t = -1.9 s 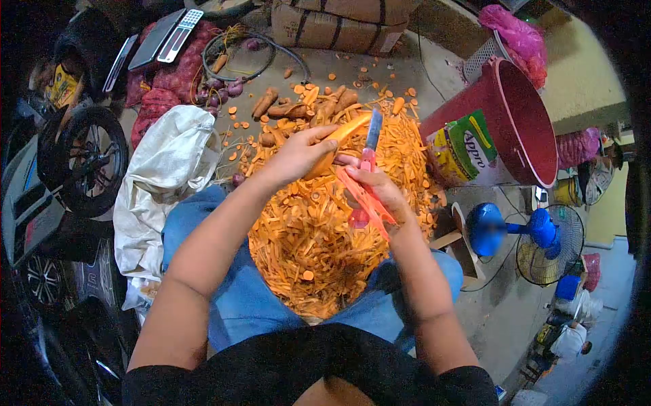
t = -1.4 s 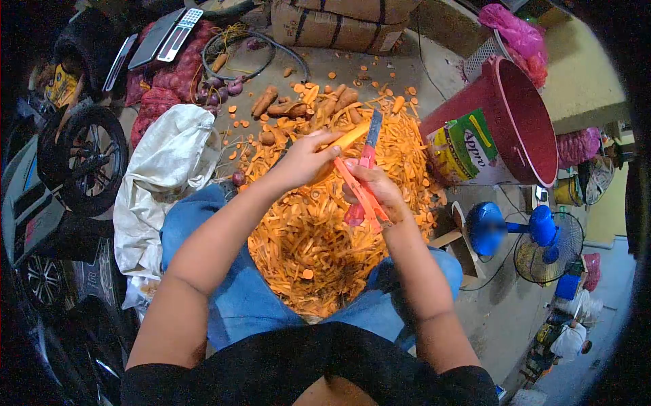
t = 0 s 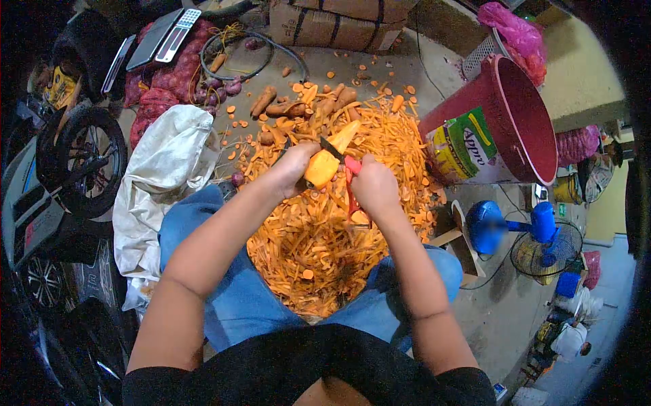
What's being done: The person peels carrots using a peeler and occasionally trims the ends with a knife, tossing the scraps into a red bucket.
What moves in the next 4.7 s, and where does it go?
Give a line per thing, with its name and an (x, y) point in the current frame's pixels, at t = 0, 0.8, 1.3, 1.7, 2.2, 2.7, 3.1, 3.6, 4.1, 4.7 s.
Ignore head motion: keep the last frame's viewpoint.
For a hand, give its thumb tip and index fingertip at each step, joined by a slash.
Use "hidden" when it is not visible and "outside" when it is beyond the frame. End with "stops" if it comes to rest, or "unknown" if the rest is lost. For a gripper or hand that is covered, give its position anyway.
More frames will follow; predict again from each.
red-handled knife: (346, 160) (371, 148) (379, 152) (369, 153) (343, 162) (350, 158) (338, 172) (388, 144) (372, 147) (375, 144)
orange plastic peeler: (353, 195) (364, 185) (372, 190) (366, 192) (350, 200) (354, 196) (348, 210) (377, 179) (365, 186) (350, 184)
peeled carrot with a dark blemish: (332, 155) (317, 150) (217, 90) (257, 96) (323, 137) (330, 152) (332, 149) (328, 164) (317, 150) (346, 144)
left hand: (320, 144)/(335, 156) (309, 136)/(326, 146) (204, 80)/(223, 74) (246, 84)/(268, 88) (312, 127)/(326, 138) (321, 141)/(335, 151) (320, 141)/(334, 147) (323, 148)/(339, 157) (322, 136)/(328, 143) (338, 161)/(331, 136)
right hand: (355, 170)/(366, 169) (376, 162)/(377, 157) (376, 166)/(379, 161) (368, 166)/(372, 160) (352, 175)/(360, 169) (357, 168)/(370, 167) (347, 184)/(359, 180) (384, 154)/(389, 159) (370, 158)/(374, 160) (354, 150)/(349, 142)

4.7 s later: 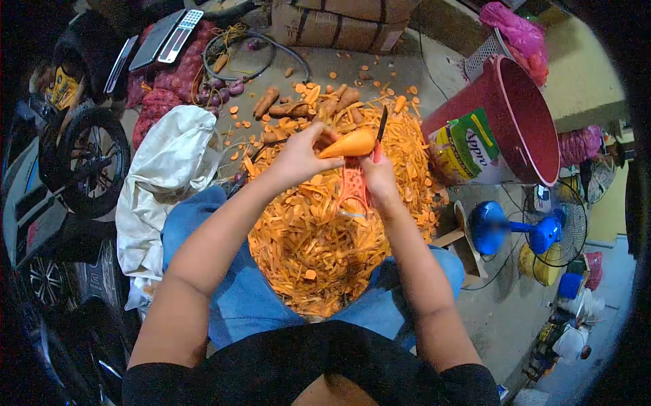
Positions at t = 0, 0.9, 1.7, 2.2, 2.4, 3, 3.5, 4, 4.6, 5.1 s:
red-handled knife: (377, 145) (419, 138) (417, 139) (382, 150) (374, 155) (381, 180) (508, 175) (541, 209) (526, 179) (482, 139)
orange plastic peeler: (353, 185) (390, 169) (395, 166) (377, 187) (372, 197) (371, 206) (477, 200) (525, 207) (503, 185) (456, 156)
short tapered carrot piece: hidden hidden (317, 144) (354, 133) (353, 140) (357, 166) (345, 190) (488, 125) hidden hidden
left hand: (341, 162)/(334, 137) (278, 114)/(278, 113) (313, 140)/(327, 132) (355, 150)/(359, 133) (352, 158)/(363, 141) (372, 192)/(366, 174) (338, 169)/(354, 181) (501, 117)/(479, 104) (255, 178)/(251, 177) (256, 182)/(248, 182)
right hand: (357, 151)/(352, 142) (403, 138)/(401, 141) (404, 140)/(402, 145) (383, 160)/(389, 162) (376, 169)/(382, 167) (379, 189)/(379, 190) (496, 167)/(487, 168) (538, 193)/(533, 192) (516, 164)/(508, 165) (465, 131)/(458, 130)

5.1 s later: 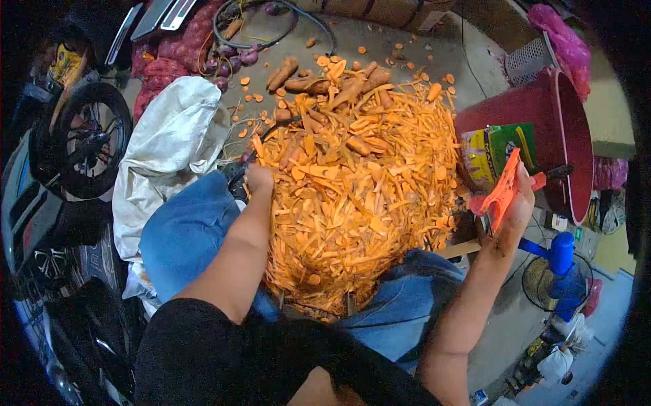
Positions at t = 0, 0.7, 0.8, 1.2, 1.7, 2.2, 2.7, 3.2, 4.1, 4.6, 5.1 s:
red-handled knife: (538, 180) (511, 169) (507, 170) (499, 171) (423, 167) (397, 176) (370, 186) (408, 166) (363, 194) (467, 165) (484, 161)
orange plastic peeler: (503, 191) (477, 190) (473, 190) (463, 194) (400, 207) (375, 218) (363, 231) (379, 213) (356, 232) (439, 181) (451, 186)
small carrot piece: hidden hidden hidden (274, 127) (374, 118) (400, 162) (386, 155) (387, 154) (398, 179) hidden hidden
left hand: (263, 167)/(255, 167) (270, 143)/(264, 150) (268, 141)/(264, 148) (272, 129)/(261, 121) (378, 132)/(370, 122) (396, 169)/(393, 154) (384, 158)/(377, 149) (372, 151)/(374, 147) (389, 172)/(390, 165) (311, 234)/(314, 232) (313, 166)/(307, 163)
right hand: (522, 165)/(513, 159) (492, 159)/(489, 163) (489, 160)/(487, 164) (479, 165)/(477, 167) (406, 175)/(405, 182) (374, 186)/(374, 187) (357, 209)/(358, 212) (385, 175)/(382, 181) (352, 206)/(351, 202) (452, 152)/(439, 154) (466, 155)/(456, 150)

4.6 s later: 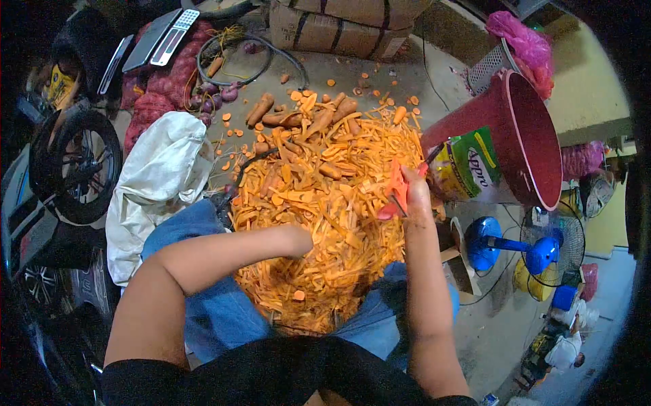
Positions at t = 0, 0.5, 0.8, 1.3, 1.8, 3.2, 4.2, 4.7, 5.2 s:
red-handled knife: (421, 171) (435, 165) (432, 165) (423, 163) (412, 153) (441, 162) (403, 179) (388, 179) (412, 182)
orange plastic peeler: (398, 189) (408, 191) (404, 191) (395, 190) (389, 178) (410, 181) (363, 198) (345, 205) (363, 199)
large thick carrot: (319, 122) (319, 122) (319, 122) (319, 122) (321, 120) (358, 120) (350, 233) (339, 224) (343, 213)
left hand: (292, 249)/(294, 247) (290, 191)/(285, 189) (273, 185)/(263, 180) (306, 132)/(302, 128) (323, 125)/(315, 121) (361, 120)/(357, 123) (350, 199)/(366, 211) (342, 184)/(360, 195) (338, 182)/(359, 192)
right hand: (406, 162)/(395, 165) (418, 162)/(409, 159) (412, 162)/(410, 165) (406, 163)/(405, 168) (396, 153)/(393, 159) (426, 156)/(419, 157) (389, 172)/(384, 179) (377, 170)/(372, 178) (398, 172)/(388, 176)

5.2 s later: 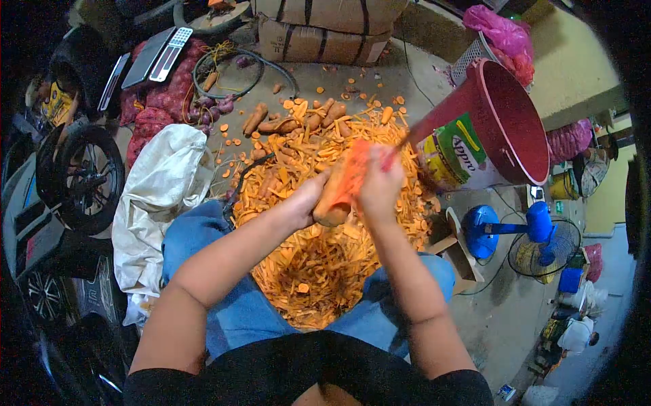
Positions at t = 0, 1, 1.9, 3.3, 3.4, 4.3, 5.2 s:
red-handled knife: (392, 155) (451, 149) (445, 144) (460, 152) (444, 147) (441, 146) (450, 150)
orange plastic peeler: (351, 175) (413, 151) (416, 146) (427, 151) (404, 153) (410, 148) (410, 152)
large thick carrot: (337, 195) (344, 202) (355, 220) (351, 206) (342, 194) (352, 208) (341, 184)
left hand: (330, 167)/(349, 176) (342, 178)/(358, 189) (355, 198)/(367, 206) (351, 182)/(364, 193) (343, 176)/(358, 187) (352, 183)/(366, 189) (346, 167)/(350, 167)
right hand: (378, 147)/(371, 153) (438, 137)/(426, 141) (438, 135)/(433, 142) (449, 139)/(440, 141) (428, 134)/(417, 138) (432, 134)/(425, 139) (436, 137)/(425, 142)

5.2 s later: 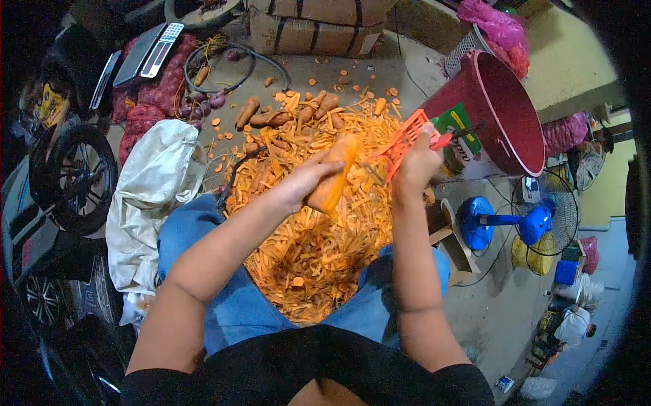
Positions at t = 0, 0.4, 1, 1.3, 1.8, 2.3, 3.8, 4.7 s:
red-handled knife: (446, 139) (443, 139) (453, 143) (388, 148) (425, 142) (453, 141) (391, 149) (447, 141)
orange plastic peeler: (404, 141) (405, 142) (422, 137) (341, 169) (378, 149) (415, 138) (346, 167) (405, 141)
large thick carrot: (334, 175) (330, 168) (349, 205) (330, 189) (333, 179) (338, 188) (329, 199) (336, 185)
left hand: (339, 156)/(343, 157) (325, 147)/(341, 158) (347, 177)/(358, 191) (327, 157)/(345, 164) (331, 158)/(348, 171) (335, 167)/(352, 177) stops
right hand: (430, 125)/(419, 130) (429, 127)/(420, 133) (445, 131)/(435, 133) (375, 136)/(369, 144) (406, 128)/(395, 132) (437, 130)/(425, 133) (376, 136)/(369, 143) (432, 129)/(421, 134)

